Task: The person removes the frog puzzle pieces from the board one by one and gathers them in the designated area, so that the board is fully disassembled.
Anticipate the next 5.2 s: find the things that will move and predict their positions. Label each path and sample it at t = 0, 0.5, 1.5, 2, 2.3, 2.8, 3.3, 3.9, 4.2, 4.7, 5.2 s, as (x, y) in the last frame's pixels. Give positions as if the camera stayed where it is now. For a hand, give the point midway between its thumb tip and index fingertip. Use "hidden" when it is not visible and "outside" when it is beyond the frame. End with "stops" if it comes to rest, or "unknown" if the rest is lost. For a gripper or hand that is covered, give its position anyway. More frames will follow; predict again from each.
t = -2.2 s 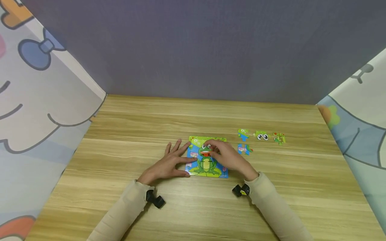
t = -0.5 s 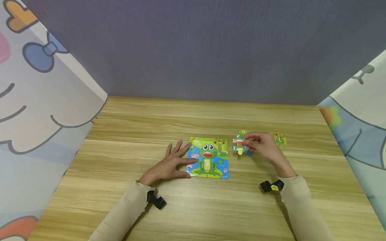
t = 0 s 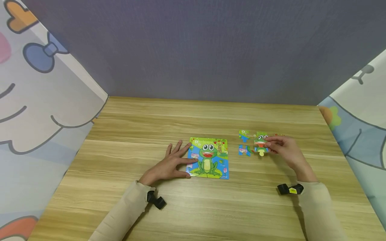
right hand: (270, 143) (274, 147) (274, 148) (275, 144) (261, 142) (232, 142) (219, 155) (220, 160) (220, 161) (221, 161) (224, 157)

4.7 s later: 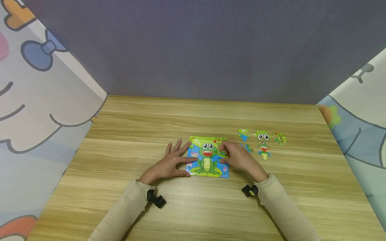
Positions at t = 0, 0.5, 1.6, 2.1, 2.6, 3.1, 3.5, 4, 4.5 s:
green and blue pond-bank puzzle piece: (221, 155) (220, 155) (219, 158) (220, 156) (220, 157) (220, 157) (219, 156) (220, 156) (229, 151)
right hand: (221, 160) (224, 156) (223, 165) (222, 161) (222, 160) (222, 160) (222, 160) (223, 157) (233, 148)

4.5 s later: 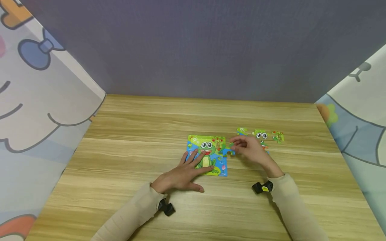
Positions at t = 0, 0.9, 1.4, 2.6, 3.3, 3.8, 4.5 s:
green and blue pond-bank puzzle piece: (227, 149) (276, 145) (283, 149) (280, 152) stops
right hand: (232, 147) (283, 142) (293, 147) (291, 148) (238, 149) (199, 162) (195, 167)

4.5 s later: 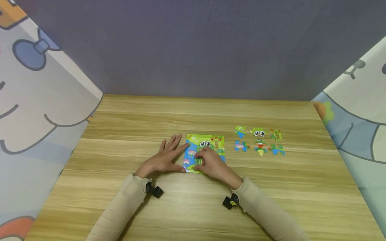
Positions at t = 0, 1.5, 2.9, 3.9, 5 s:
corner puzzle piece with lotus and lily pad: (191, 165) (191, 162) (236, 160) (241, 164) (239, 164)
right hand: (193, 166) (193, 164) (242, 160) (247, 164) (243, 155)

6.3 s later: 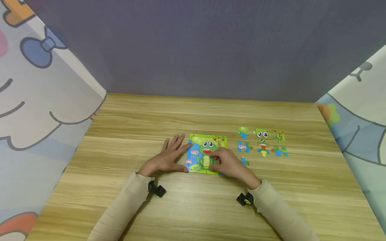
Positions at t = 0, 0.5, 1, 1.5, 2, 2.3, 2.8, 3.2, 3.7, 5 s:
frog belly puzzle piece: (206, 165) (206, 165) (206, 165) (207, 165) (208, 163) (219, 156) (242, 159) (256, 162) (264, 167) (265, 170)
right hand: (208, 166) (208, 168) (209, 168) (209, 167) (212, 161) (224, 156) (249, 157) (264, 161) (273, 166) (275, 167)

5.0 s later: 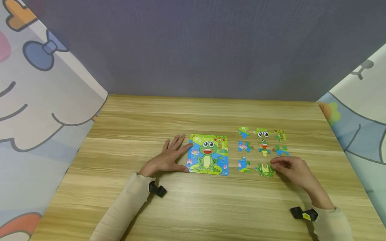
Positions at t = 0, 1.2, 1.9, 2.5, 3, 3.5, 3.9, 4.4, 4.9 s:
blue corner puzzle piece with lotus bud: (221, 167) (221, 167) (221, 166) (221, 166) (221, 166) (221, 165) (223, 163) (243, 162) (267, 161)
right hand: (276, 166) (229, 158) (218, 165) (219, 167) (220, 166) (221, 163) (227, 160) (249, 159) (276, 159)

